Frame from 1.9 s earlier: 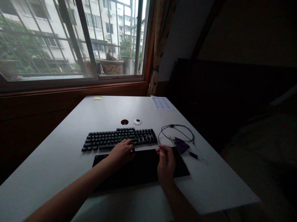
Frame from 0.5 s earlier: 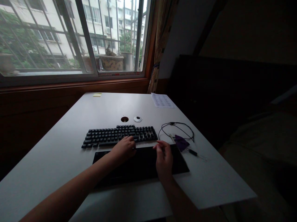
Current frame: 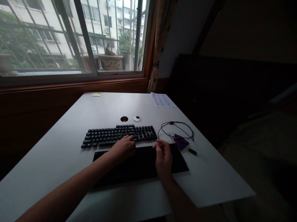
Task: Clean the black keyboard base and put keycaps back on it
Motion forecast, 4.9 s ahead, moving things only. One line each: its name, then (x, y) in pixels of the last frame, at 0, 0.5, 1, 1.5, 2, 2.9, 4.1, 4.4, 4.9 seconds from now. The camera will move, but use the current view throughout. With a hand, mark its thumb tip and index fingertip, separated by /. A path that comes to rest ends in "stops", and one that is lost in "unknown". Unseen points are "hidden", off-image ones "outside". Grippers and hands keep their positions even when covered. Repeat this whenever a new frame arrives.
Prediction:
left hand: (133, 150)/(134, 149) (133, 149)/(134, 149) (133, 150)/(134, 149) (131, 150)/(133, 148) (130, 152)/(133, 148) (133, 151)/(134, 149) (132, 151)/(133, 149) (131, 152)/(132, 147) (109, 154)/(111, 151)
right hand: (158, 145)/(156, 142) (158, 145)/(156, 142) (158, 145)/(156, 142) (141, 152)/(135, 147) (143, 153)/(133, 148) (143, 152)/(134, 147) (143, 151)/(136, 145) (143, 152)/(135, 146) (142, 155)/(133, 148)

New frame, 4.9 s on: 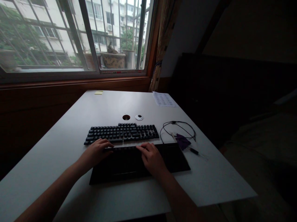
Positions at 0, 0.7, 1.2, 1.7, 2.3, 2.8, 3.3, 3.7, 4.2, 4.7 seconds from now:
left hand: (111, 151)/(113, 149) (98, 153)/(100, 150) stops
right hand: (144, 153)/(135, 147) (143, 155)/(134, 147) (138, 156)/(133, 147) (136, 159)/(129, 152) (136, 157)/(129, 150) (137, 157)/(130, 150) (135, 158)/(130, 150) (135, 158)/(129, 151) (137, 158)/(129, 150) (137, 157)/(130, 150)

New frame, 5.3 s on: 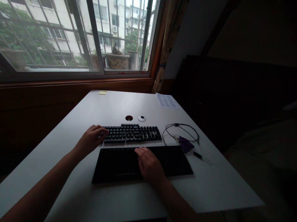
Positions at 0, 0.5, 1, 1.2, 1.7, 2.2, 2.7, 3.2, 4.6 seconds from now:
black keycap: (123, 125) (123, 125) (123, 125) (121, 124) (120, 124) (121, 124) (122, 124) (129, 127) (143, 147)
left hand: (107, 134)/(108, 134) (121, 124)/(122, 124) (121, 125)/(121, 124) (121, 124)/(120, 124) (120, 124)/(119, 124) (120, 125)/(121, 123) (121, 125)/(122, 124) (128, 128)/(127, 127) (142, 149)/(142, 147)
right hand: (140, 158)/(133, 151) (153, 152)/(147, 148) (153, 152)/(147, 148) (153, 151)/(148, 148) (154, 151)/(148, 148) (154, 151)/(148, 148) (154, 150)/(148, 147) (158, 150)/(152, 147) (162, 149)/(158, 147)

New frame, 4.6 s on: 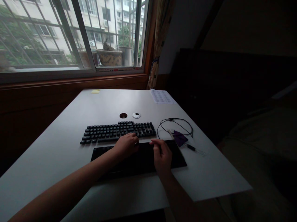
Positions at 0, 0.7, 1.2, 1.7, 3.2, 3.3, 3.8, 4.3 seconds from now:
right hand: (156, 145)/(151, 142) (156, 145)/(151, 143) (156, 145)/(151, 143) (155, 145)/(150, 143) (156, 146)/(151, 143) (156, 146)/(151, 144) (153, 146)/(146, 146) (148, 149)/(138, 145)

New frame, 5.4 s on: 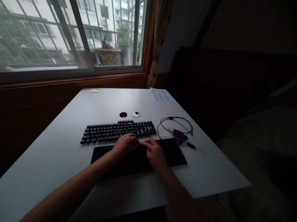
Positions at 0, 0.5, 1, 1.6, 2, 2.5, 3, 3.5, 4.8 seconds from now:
left hand: (137, 145)/(138, 143) (122, 148)/(125, 145) (98, 151)/(101, 146) (95, 150)/(98, 147) (95, 151)/(98, 147) (95, 151)/(98, 147) (95, 151)/(97, 148) (95, 151)/(97, 148) (119, 121)/(119, 121)
right hand: (148, 147)/(139, 143) (147, 147)/(139, 143) (146, 148)/(137, 142) (141, 155)/(137, 144) (139, 156)/(137, 145) (139, 156)/(137, 145) (140, 155)/(137, 144) (141, 155)/(138, 144) (142, 154)/(137, 144)

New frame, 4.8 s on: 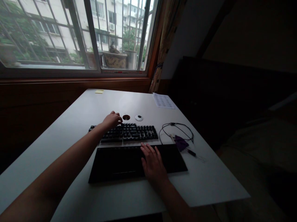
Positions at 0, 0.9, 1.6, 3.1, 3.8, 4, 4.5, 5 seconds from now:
black keycap: (122, 124) (117, 122) (140, 138) (142, 146) stops
left hand: (122, 124)/(122, 123) (117, 122)/(117, 118) (138, 141)/(139, 140) (143, 150)/(143, 145) (96, 155)/(98, 148) (97, 153)/(100, 147) stops
right hand: (144, 158)/(140, 148) (149, 156)/(147, 146) (164, 155)/(165, 149) (162, 152)/(160, 150) (148, 156)/(143, 147) stops

